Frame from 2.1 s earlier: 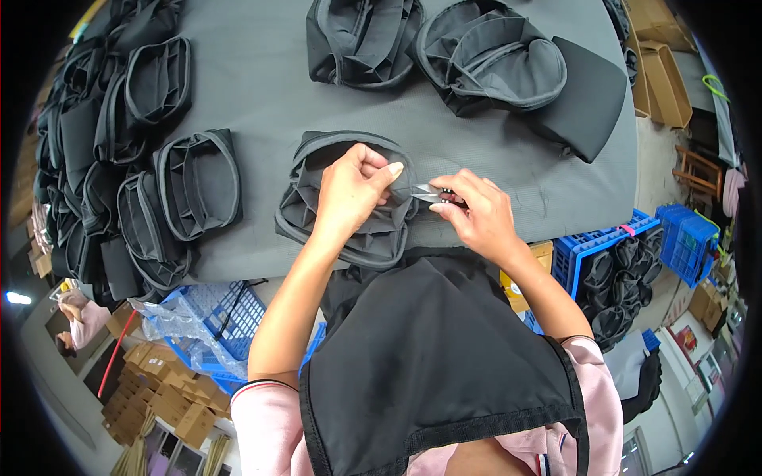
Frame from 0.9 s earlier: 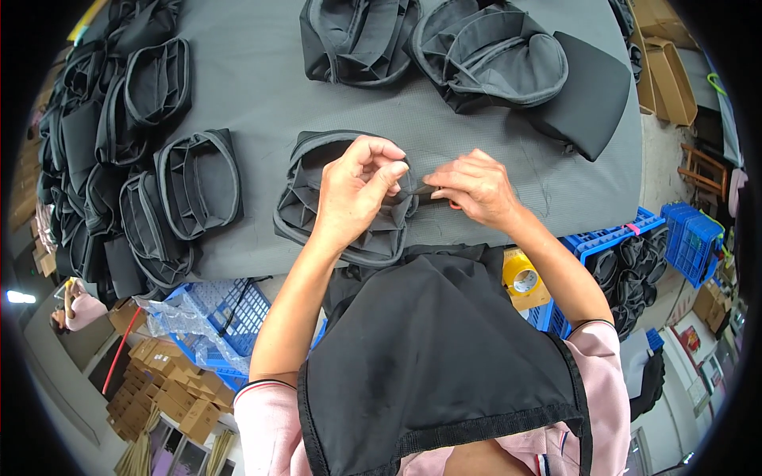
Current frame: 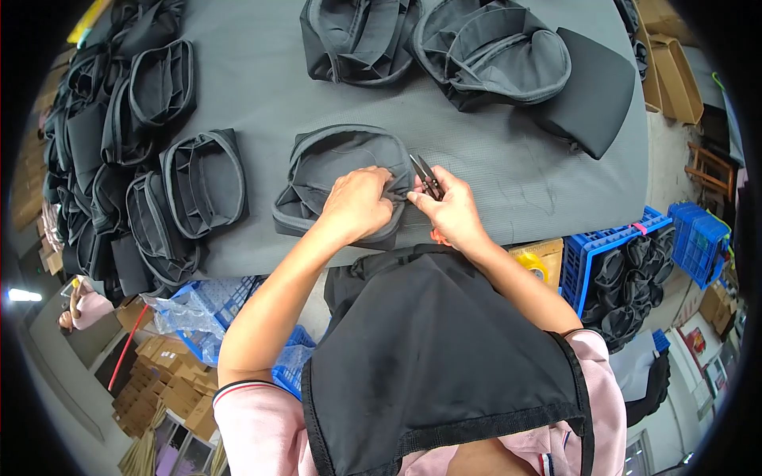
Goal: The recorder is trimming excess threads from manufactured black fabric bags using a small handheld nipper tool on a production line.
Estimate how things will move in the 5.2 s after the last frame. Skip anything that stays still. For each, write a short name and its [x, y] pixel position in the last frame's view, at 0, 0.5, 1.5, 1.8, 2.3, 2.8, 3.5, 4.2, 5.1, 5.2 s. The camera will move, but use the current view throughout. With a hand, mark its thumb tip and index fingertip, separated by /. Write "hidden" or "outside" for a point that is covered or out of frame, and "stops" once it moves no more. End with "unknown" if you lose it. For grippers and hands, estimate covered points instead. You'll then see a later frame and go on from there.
small thread nipper with orange cord: [426, 178] [439, 194] [449, 171] [405, 144] [430, 149] [440, 196] [459, 216] [456, 242] [444, 236] [462, 251]
black fabric bag with gray lining: [342, 186] [345, 189] [345, 194] [347, 192] [353, 191] [378, 218] [386, 228] [390, 232] [387, 228] [399, 230]
left hand: [384, 202]/[382, 184] [395, 180]/[385, 179] [395, 191]/[389, 186] [409, 198]/[391, 184] [416, 188]/[400, 170] [405, 235]/[410, 184] [396, 196]/[406, 191] [403, 195]/[407, 202] [400, 201]/[399, 209] [402, 203]/[406, 215]
right hand: [409, 193]/[416, 189] [434, 202]/[438, 185] [426, 179]/[430, 160] [384, 167]/[404, 153] [415, 153]/[419, 140] [433, 208]/[433, 180] [453, 223]/[455, 205] [455, 249]/[455, 231] [452, 243]/[450, 227] [465, 253]/[463, 240]

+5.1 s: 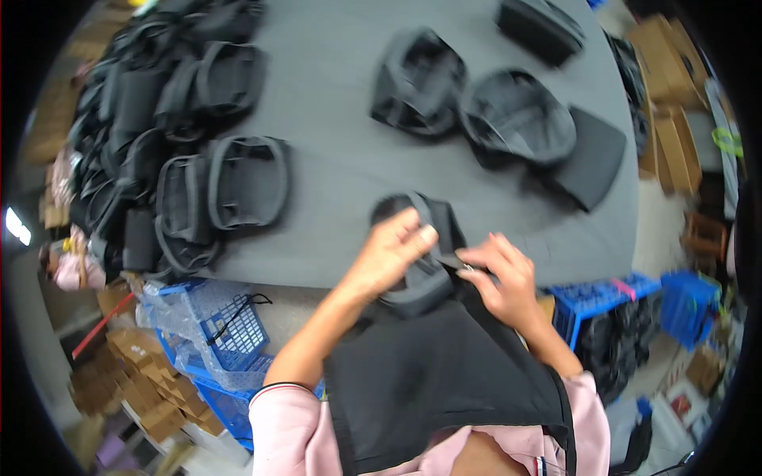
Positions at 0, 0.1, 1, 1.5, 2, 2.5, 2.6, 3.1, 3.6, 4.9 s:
small thread nipper with orange cord: [462, 264] [475, 276] [539, 202] [530, 222] [465, 213] [431, 198] [432, 204] [445, 226] [441, 226] [445, 211]
black fabric bag with gray lining: [419, 83] [419, 83] [419, 83] [420, 82] [362, 161] [346, 190] [346, 193] [354, 196] [357, 198] [380, 175]
left hand: [431, 231]/[427, 239] [434, 231]/[434, 243] [264, 89]/[259, 74] [420, 144]/[430, 116] [400, 199]/[379, 166] [389, 204]/[362, 183] [391, 207]/[367, 181] [407, 206]/[377, 184] [409, 207]/[379, 184] [405, 231]/[397, 180]
right hand: [467, 272]/[468, 256] [477, 280]/[478, 266] [523, 194]/[512, 198] [515, 212]/[503, 214] [449, 210]/[444, 208] [407, 209]/[407, 209] [410, 215]/[411, 211] [437, 233]/[444, 214] [437, 230]/[441, 219] [420, 214]/[422, 201]

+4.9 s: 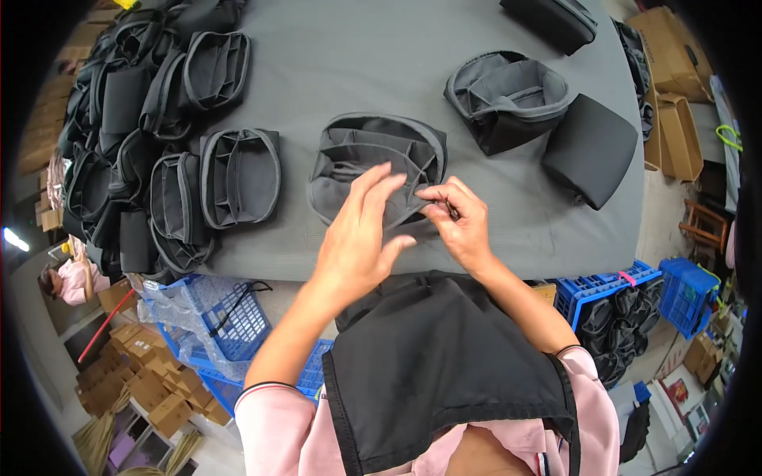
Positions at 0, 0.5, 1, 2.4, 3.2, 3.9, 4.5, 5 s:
small thread nipper with orange cord: [448, 207] hidden hidden [473, 251] [478, 273] [471, 271] [476, 247] [439, 201]
black fabric bag with gray lining: [376, 170] [388, 242] [386, 250] [405, 234] [404, 258] [409, 258] [384, 228] [371, 226]
left hand: [406, 232]/[395, 178] [416, 289]/[416, 283] [433, 291]/[436, 285] [458, 269]/[443, 243] [414, 268]/[421, 271] [428, 279]/[436, 284] [374, 166]/[394, 168] [428, 220]/[404, 222]
right hand: [421, 211]/[422, 197] [437, 282]/[432, 272] [425, 242]/[444, 244] [477, 258]/[481, 242] [469, 283]/[469, 262] [473, 274]/[476, 263] [442, 250]/[466, 234] [427, 210]/[429, 199]

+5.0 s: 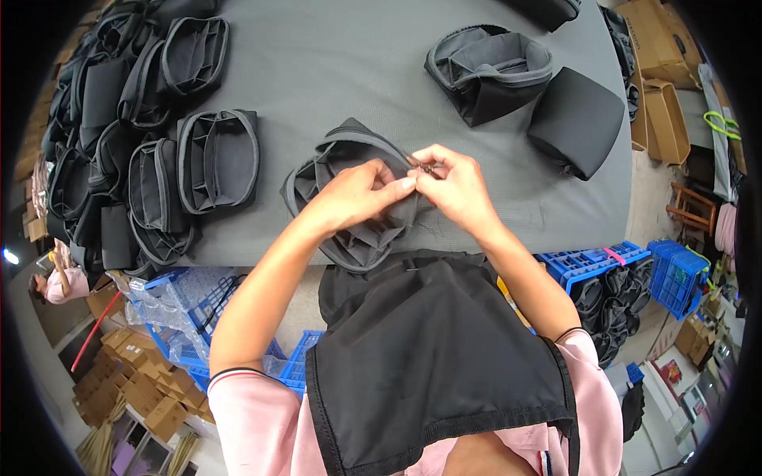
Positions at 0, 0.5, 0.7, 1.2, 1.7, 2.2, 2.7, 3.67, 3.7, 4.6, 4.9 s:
small thread nipper with orange cord: [424, 168] [432, 148] [441, 197] [432, 186] [444, 185] [429, 167] [448, 184] [416, 133] [415, 134] [461, 181] [436, 173]
black fabric bag with gray lining: [354, 194] [359, 190] [363, 191] [366, 191] [362, 182] [355, 173] [357, 175] [361, 180] [360, 179] [364, 183] [374, 195]
left hand: [412, 186]/[387, 192] [396, 156]/[383, 155] [399, 155]/[385, 155] [402, 154]/[388, 156] [415, 178]/[387, 173] [390, 174]/[377, 173] [402, 163]/[384, 167] [411, 175]/[388, 175] [411, 178]/[388, 176] [417, 180]/[403, 158] [416, 200]/[412, 173]
right hand: [411, 176]/[413, 166] [418, 155]/[420, 135] [430, 202]/[437, 182] [431, 194]/[433, 176] [424, 193]/[432, 183] [414, 177]/[414, 173] [439, 184]/[438, 174] [398, 155]/[415, 143] [396, 155]/[414, 143] [447, 181]/[459, 168] [436, 184]/[440, 161]

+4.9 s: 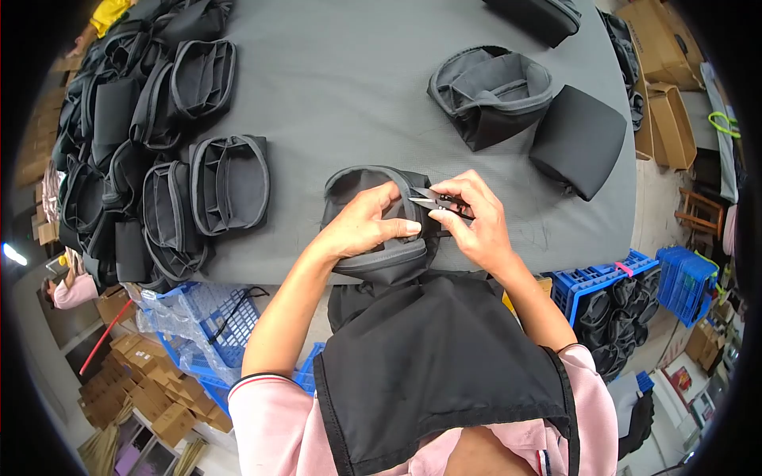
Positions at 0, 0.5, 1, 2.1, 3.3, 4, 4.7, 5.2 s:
small thread nipper with orange cord: [438, 201] [435, 208] [447, 215] [447, 243] [483, 219] [568, 147] [430, 205] [450, 226]
black fabric bag with gray lining: [489, 95] [489, 95] [489, 95] [489, 95] [489, 95] [501, 89] [348, 194] [346, 201]
left hand: [419, 227]/[416, 200] [417, 241]/[410, 214] [420, 240]/[420, 205] [412, 209]/[407, 213] [34, 244]/[52, 221] [495, 134]/[499, 74] [399, 229]/[378, 211] [401, 210]/[384, 220]
right hand: [438, 211]/[441, 190] [437, 215]/[440, 198] [441, 219]/[446, 203] [450, 249]/[450, 234] [463, 213]/[460, 208] [551, 134]/[549, 125] [400, 219]/[419, 197] [435, 234]/[446, 215]

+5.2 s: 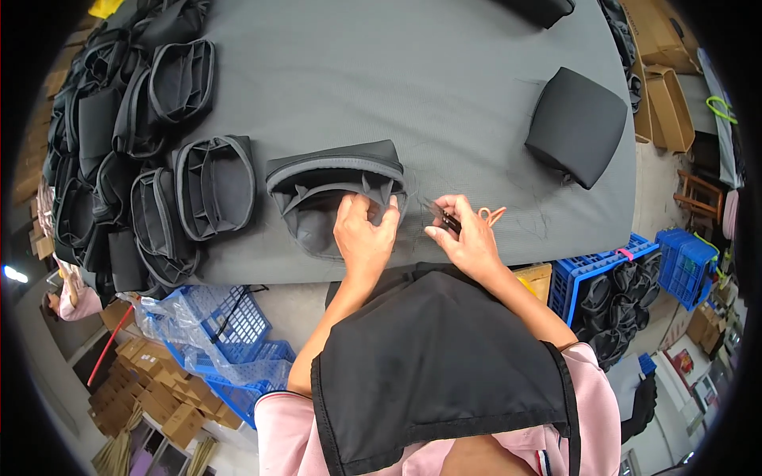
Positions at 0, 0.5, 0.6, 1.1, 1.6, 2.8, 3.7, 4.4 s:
small thread nipper with orange cord: [445, 218] [428, 209] [425, 209] [432, 209] [423, 222] [431, 216] [449, 256] [468, 263]
black fabric bag with gray lining: [336, 196] [338, 197] [338, 198] [337, 197] [341, 184] [369, 222] [377, 236] [392, 248]
left hand: [394, 204]/[377, 214] [396, 205]/[379, 215] [396, 205]/[379, 215] [397, 203]/[378, 208] [392, 192]/[383, 191] [418, 259]/[418, 259] [422, 272]/[419, 255] [411, 273]/[417, 280]
right hand: [431, 227]/[441, 207] [429, 219]/[432, 202] [429, 219]/[431, 202] [431, 216]/[432, 199] [417, 229]/[420, 213] [419, 228]/[426, 224] [456, 262]/[451, 247] [461, 273]/[463, 255]

